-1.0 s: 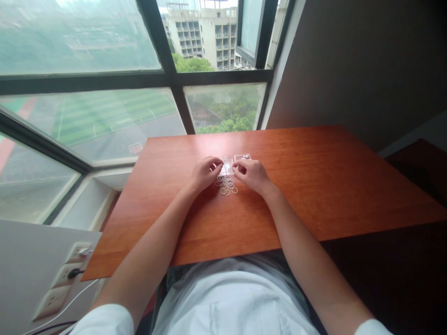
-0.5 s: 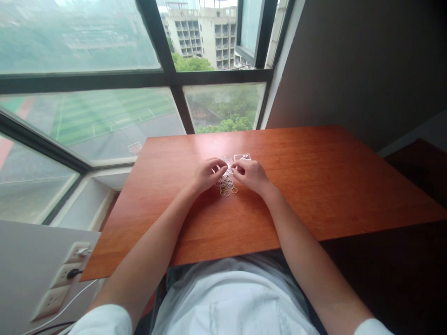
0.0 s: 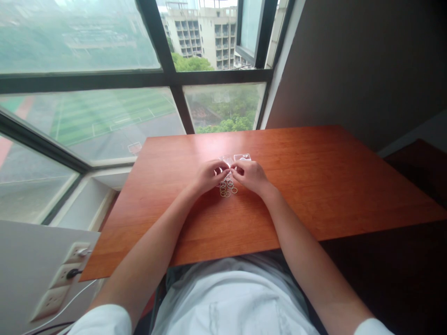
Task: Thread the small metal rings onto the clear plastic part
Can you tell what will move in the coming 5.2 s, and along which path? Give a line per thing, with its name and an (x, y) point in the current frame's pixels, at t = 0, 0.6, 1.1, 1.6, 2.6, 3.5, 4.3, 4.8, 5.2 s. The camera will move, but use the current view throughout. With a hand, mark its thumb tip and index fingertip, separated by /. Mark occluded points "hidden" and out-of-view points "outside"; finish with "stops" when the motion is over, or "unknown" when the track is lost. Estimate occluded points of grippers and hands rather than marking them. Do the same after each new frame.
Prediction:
small pale ring: (230, 167) (222, 165) (220, 167) hidden hidden hidden hidden hidden hidden
left hand: (230, 171)/(229, 172) (221, 166)/(221, 166) (219, 166)/(219, 166) (216, 167)/(218, 164) (223, 165)/(224, 165) (214, 162)/(215, 162) (216, 164)/(218, 163) stops
right hand: (233, 171)/(231, 170) (235, 170)/(233, 170) (236, 171)/(234, 170) (233, 175)/(228, 173) (233, 171)/(232, 171) (234, 170)/(232, 168) (234, 180)/(231, 180) (233, 180)/(232, 180) (233, 176)/(231, 175)

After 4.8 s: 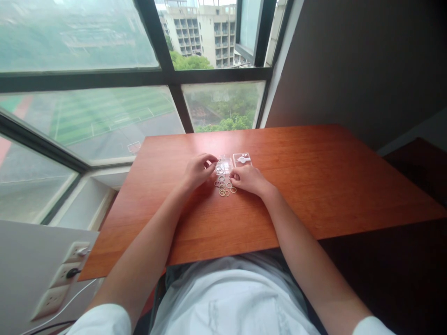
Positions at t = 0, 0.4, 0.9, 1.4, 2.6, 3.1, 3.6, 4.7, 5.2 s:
small pale ring: (230, 179) (229, 173) (228, 165) (229, 166) hidden hidden hidden hidden hidden
small pale ring: hidden hidden hidden hidden hidden hidden (230, 183) (229, 166) (222, 164)
left hand: (216, 165)/(218, 164) (217, 165)/(219, 164) (227, 168)/(227, 170) (228, 170)/(229, 172) (218, 164)/(218, 165) (218, 165)/(219, 165) (219, 164)/(220, 165) (230, 170)/(230, 171) (222, 165)/(222, 167)
right hand: (233, 179)/(231, 179) (232, 175)/(230, 175) (232, 169)/(231, 168) (231, 171)/(229, 169) (235, 177)/(233, 177) (235, 178)/(233, 178) (233, 183)/(232, 184) (233, 168)/(231, 168) (232, 168)/(231, 167)

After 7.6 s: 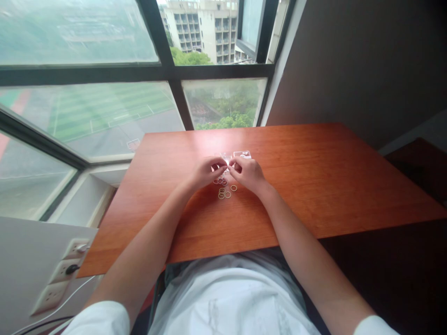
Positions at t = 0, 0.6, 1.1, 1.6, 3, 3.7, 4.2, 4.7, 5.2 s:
small pale ring: hidden hidden hidden hidden hidden (226, 178) (227, 178) (228, 169) (228, 165)
left hand: (227, 168)/(228, 169) (222, 164)/(222, 164) (217, 162)/(218, 162) (216, 161)/(218, 161) (224, 167)/(227, 167) (217, 160)/(217, 160) (218, 162)/(219, 161) (219, 162)/(220, 162) (224, 170)/(228, 169)
right hand: (229, 168)/(230, 168) (230, 168)/(230, 167) (230, 169)/(229, 168) (227, 179)/(222, 176) (231, 168)/(229, 166) (229, 174)/(227, 173) (231, 179)/(229, 179) (231, 171)/(228, 170) (231, 169)/(228, 168)

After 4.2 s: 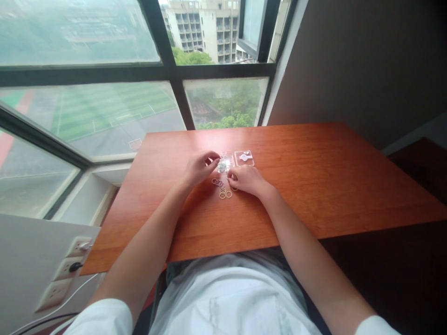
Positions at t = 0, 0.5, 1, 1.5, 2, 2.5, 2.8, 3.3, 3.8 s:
small pale ring: (228, 178) (229, 168) (229, 165) (220, 161) hidden hidden hidden hidden hidden
small yellow ring: (235, 189) (235, 189) (235, 189) (235, 189) (235, 189) (231, 183) (231, 177) (232, 178) (231, 163)
left hand: (219, 161)/(220, 161) (220, 162)/(221, 162) (225, 169)/(229, 168) (218, 161)/(220, 161) (218, 161)/(220, 159) (218, 160)/(219, 160) (218, 160)/(220, 159) (219, 161)/(221, 160) (229, 165)/(230, 165)
right hand: (232, 179)/(230, 179) (232, 171)/(229, 170) (232, 169)/(229, 167) (233, 167)/(231, 166) (233, 169)/(231, 168) (234, 181)/(232, 183) (234, 178)/(231, 177) (235, 178)/(234, 178) (235, 166)/(234, 165)

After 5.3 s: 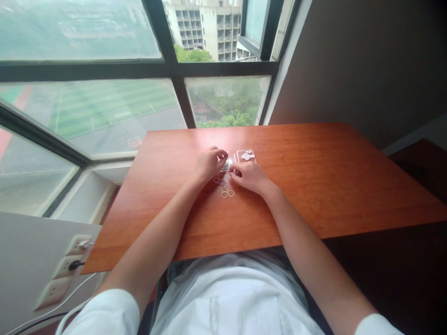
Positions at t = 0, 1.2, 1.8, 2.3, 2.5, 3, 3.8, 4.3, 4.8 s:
small yellow ring: (225, 195) (225, 195) (226, 194) (227, 181) (232, 170) (233, 163) hidden hidden hidden
left hand: (225, 158)/(228, 157) (227, 159)/(229, 159) (222, 158)/(224, 158) (223, 162)/(225, 162) (224, 161)/(225, 161) (232, 165)/(233, 165) (224, 160)/(226, 158) (221, 159)/(223, 158) (221, 160)/(223, 160)
right hand: (232, 174)/(230, 173) (233, 172)/(230, 170) (228, 192)/(226, 188) (230, 180)/(228, 181) (233, 170)/(231, 170) (236, 164)/(235, 163) (234, 175)/(230, 174) (227, 183)/(225, 182) (229, 184)/(223, 185)

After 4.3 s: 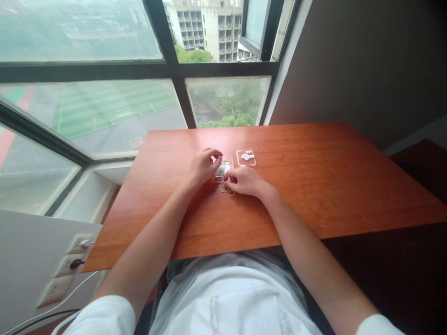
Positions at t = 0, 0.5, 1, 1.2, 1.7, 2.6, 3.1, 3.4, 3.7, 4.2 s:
small yellow ring: (222, 189) (225, 186) (229, 165) (233, 161) (233, 162) (224, 159) hidden hidden hidden hidden
left hand: (221, 159)/(223, 158) (221, 160)/(223, 160) (225, 162)/(227, 162) (230, 165)/(233, 164) (229, 166)/(232, 165) (222, 160)/(223, 160) (224, 160)/(226, 158) (222, 161)/(225, 160) (221, 161)/(224, 159) (222, 164)/(227, 162)
right hand: (227, 183)/(225, 182) (229, 184)/(223, 184) (231, 169)/(230, 168) (233, 165)/(232, 164) (233, 164)/(233, 165) (234, 168)/(233, 167) (230, 174)/(227, 170) (233, 172)/(230, 169) (229, 187)/(228, 186) (232, 182)/(230, 183)

